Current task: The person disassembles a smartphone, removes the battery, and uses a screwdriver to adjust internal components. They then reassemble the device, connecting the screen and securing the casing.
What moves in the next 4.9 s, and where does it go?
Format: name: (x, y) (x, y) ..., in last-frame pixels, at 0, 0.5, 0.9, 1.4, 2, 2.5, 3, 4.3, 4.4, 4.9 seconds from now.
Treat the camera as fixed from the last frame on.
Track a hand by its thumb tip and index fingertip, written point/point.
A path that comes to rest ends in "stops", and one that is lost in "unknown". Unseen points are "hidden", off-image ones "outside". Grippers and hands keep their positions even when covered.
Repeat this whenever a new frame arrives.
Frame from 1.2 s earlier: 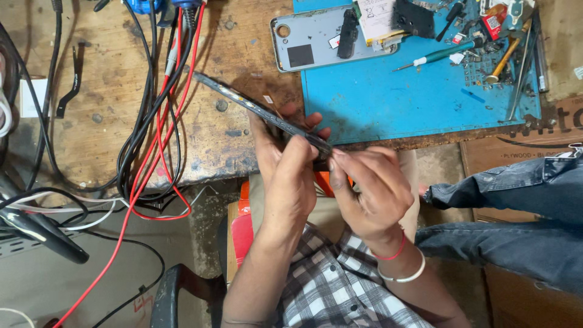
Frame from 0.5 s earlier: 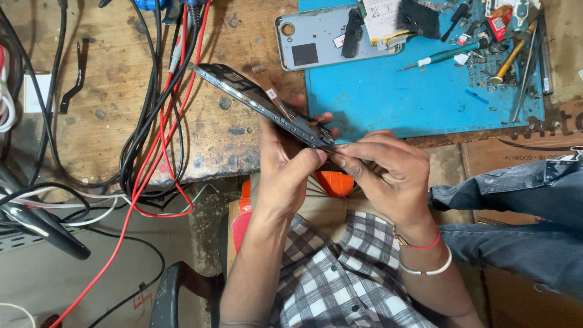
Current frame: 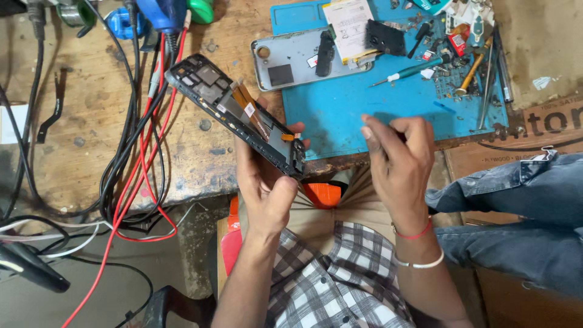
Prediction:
opened black smartphone: (237, 115) (294, 117) (359, 115) (362, 119) (360, 121) (358, 119) stops
small silver SIM tray: (364, 119) (365, 106) hidden hidden hidden hidden hidden hidden hidden hidden
left hand: (290, 173)/(255, 112) (321, 196)/(294, 116) (332, 195)/(337, 132) (338, 209)/(344, 154) (339, 208)/(343, 155) (333, 202)/(341, 150) (325, 202)/(337, 147) (328, 206)/(343, 194) (328, 205)/(343, 193) (338, 193)/(327, 160)
right hand: (362, 134)/(367, 116) (372, 141)/(402, 84) (343, 165)/(398, 66) (358, 132)/(387, 64) (358, 128)/(381, 66) (355, 129)/(366, 73) (349, 131)/(363, 72) (353, 126)/(360, 73) (353, 125)/(361, 71) (348, 127)/(373, 66)

